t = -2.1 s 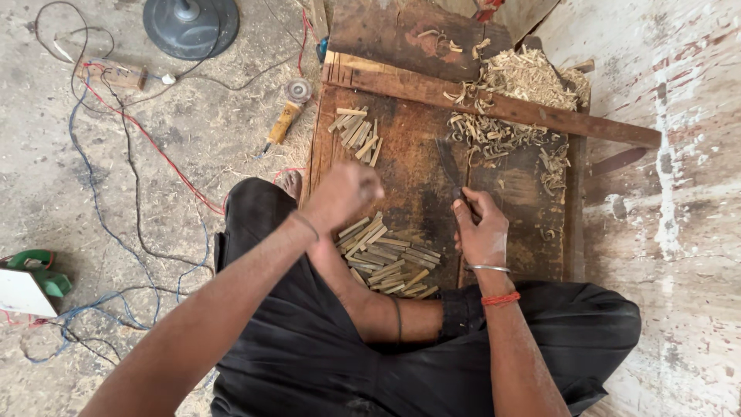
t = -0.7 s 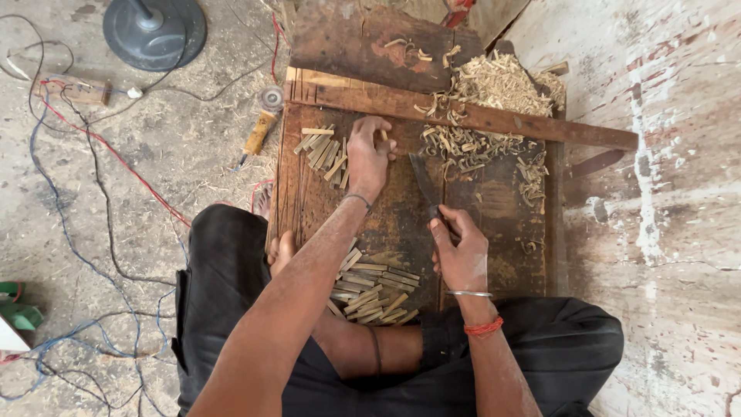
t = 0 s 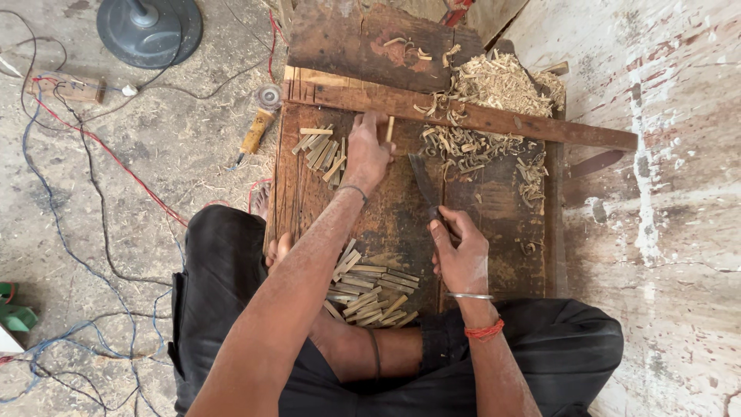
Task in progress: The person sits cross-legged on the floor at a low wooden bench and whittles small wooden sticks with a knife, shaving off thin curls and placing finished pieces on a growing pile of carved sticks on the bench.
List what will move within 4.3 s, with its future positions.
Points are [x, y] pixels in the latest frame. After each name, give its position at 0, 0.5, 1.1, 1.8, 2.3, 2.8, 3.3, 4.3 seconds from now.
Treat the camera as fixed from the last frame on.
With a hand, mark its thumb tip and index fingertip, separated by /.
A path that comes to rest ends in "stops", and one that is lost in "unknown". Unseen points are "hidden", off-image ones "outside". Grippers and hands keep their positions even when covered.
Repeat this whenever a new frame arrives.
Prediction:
dark-bladed carving knife: [430, 202] [430, 202] [432, 200] [412, 177] [418, 186] [410, 167] [421, 182] [417, 181]
left hand: [388, 146]/[384, 120] [394, 138]/[386, 136] [392, 141]/[383, 127] [389, 147]/[381, 137] [387, 153]/[380, 142] stops
right hand: [434, 224]/[437, 210] [433, 223]/[436, 210] [436, 226]/[439, 205] [417, 200]/[423, 180] [421, 209]/[425, 191] [415, 188]/[421, 173] [426, 200]/[430, 185] [418, 197]/[423, 180]

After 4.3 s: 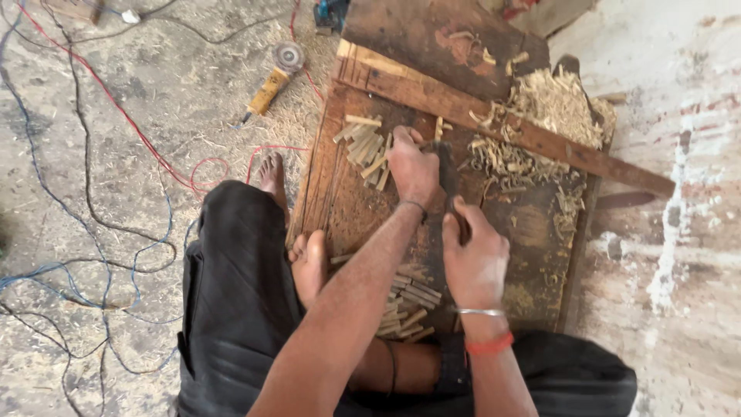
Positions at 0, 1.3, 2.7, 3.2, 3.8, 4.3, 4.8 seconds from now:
dark-bladed carving knife: [450, 191] [454, 186] [458, 167] [461, 185] [458, 181] [461, 183] [460, 169]
left hand: [419, 154]/[414, 142] [422, 148]/[416, 141] [434, 141]/[420, 141] [432, 142]/[420, 137] [432, 143]/[419, 139] [432, 150]/[421, 144] [437, 140]/[422, 138]
right hand: [449, 208]/[457, 191] [457, 207]/[464, 193] [455, 181]/[463, 171] [461, 201]/[466, 189] [458, 194]/[464, 181] [464, 203]/[468, 191] [456, 188]/[462, 176]

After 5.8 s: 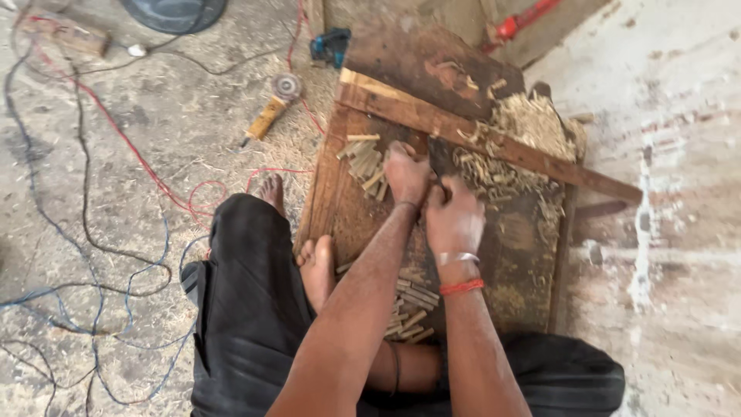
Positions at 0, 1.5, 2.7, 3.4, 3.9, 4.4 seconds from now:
dark-bladed carving knife: [441, 176] [449, 201] [443, 202] [442, 186] [443, 204] [444, 188]
left hand: [424, 155]/[410, 154] [416, 160]/[411, 152] [409, 167]/[403, 160] [417, 163]/[406, 161] [410, 162]/[402, 155] [420, 163]/[407, 158]
right hand: [436, 196]/[443, 188] [444, 213]/[449, 200] [446, 226]/[450, 214] [442, 201]/[447, 191] [444, 216]/[448, 205] [440, 206]/[447, 194]

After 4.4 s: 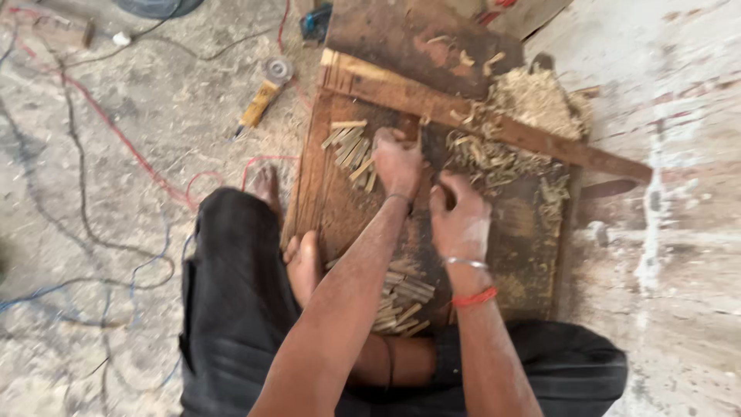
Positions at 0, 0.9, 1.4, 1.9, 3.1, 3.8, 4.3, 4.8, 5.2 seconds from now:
dark-bladed carving knife: [439, 170] [432, 155] [441, 175] [433, 178] [443, 187] [440, 190] [440, 172] [441, 186] [438, 187]
right hand: [435, 189]/[443, 176] [433, 169]/[439, 159] [444, 193]/[448, 184] [433, 192]/[437, 181] [444, 203]/[449, 191] [440, 204]/[445, 195] [437, 192]/[443, 182] stops

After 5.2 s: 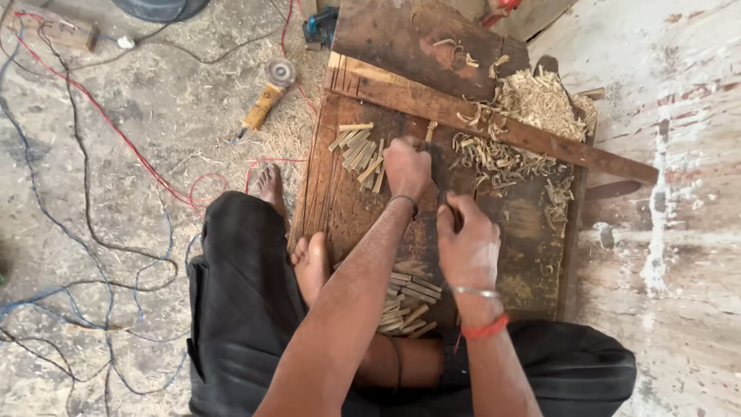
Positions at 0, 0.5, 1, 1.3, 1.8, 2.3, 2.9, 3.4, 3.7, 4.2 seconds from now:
dark-bladed carving knife: [443, 190] [444, 165] [484, 186] [491, 200] [469, 193] [458, 193] [446, 199] [440, 203] stops
small pale wooden stick: [430, 134] [427, 142] [427, 129] [422, 129] [394, 125] [360, 120] stops
small grey-brown wooden stick: hidden hidden hidden hidden hidden hidden [391, 198] [398, 133] [409, 124] [414, 129]
left hand: [419, 153]/[420, 144] [426, 157]/[424, 151] [423, 136]/[427, 137] [415, 134]/[416, 128] [324, 93]/[319, 100] [380, 216]/[367, 213] [394, 182]/[386, 188] [404, 128]/[402, 121] [402, 137]/[403, 131] [407, 141]/[403, 135]
right hand: [444, 201]/[449, 190] [441, 184]/[448, 175] [493, 212]/[494, 199] [493, 226]/[496, 214] [474, 217]/[476, 203] [464, 219]/[466, 205] [452, 225]/[455, 211] [449, 231]/[450, 216] stops

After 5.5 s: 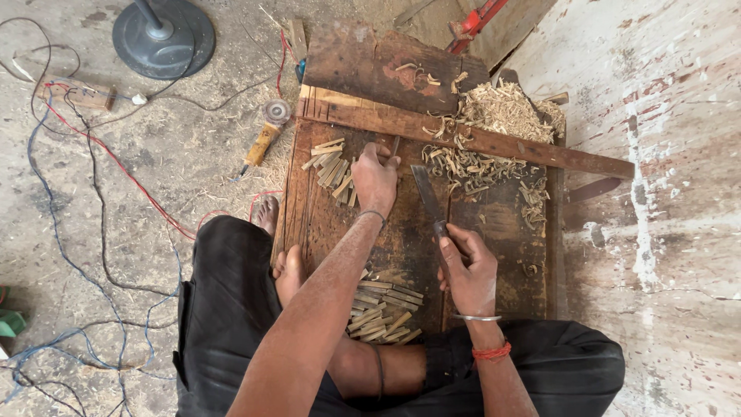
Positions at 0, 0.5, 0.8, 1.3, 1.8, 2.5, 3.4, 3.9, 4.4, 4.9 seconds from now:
dark-bladed carving knife: [434, 212] [435, 200] [421, 195] [426, 204] [427, 202] [425, 185] [426, 207] [427, 193] [428, 195] [435, 204]
small grey-brown wooden stick: [395, 148] [400, 149] [403, 149] [410, 157] stops
left hand: [397, 159]/[388, 158] [398, 162]/[388, 153] [393, 165]/[390, 155] [396, 172]/[391, 166] [401, 174]/[394, 167] [404, 170]/[395, 163] [399, 171]/[392, 165] [404, 166]/[393, 161] [405, 173]/[394, 169] [405, 173]/[394, 168]
right hand: [444, 240]/[445, 227] [443, 227]/[445, 214] [426, 217]/[429, 200] [429, 230]/[436, 215] [431, 227]/[438, 215] [426, 203]/[433, 194] [429, 224]/[435, 215] [428, 214]/[435, 203] [432, 214]/[439, 202] [435, 215]/[442, 205]

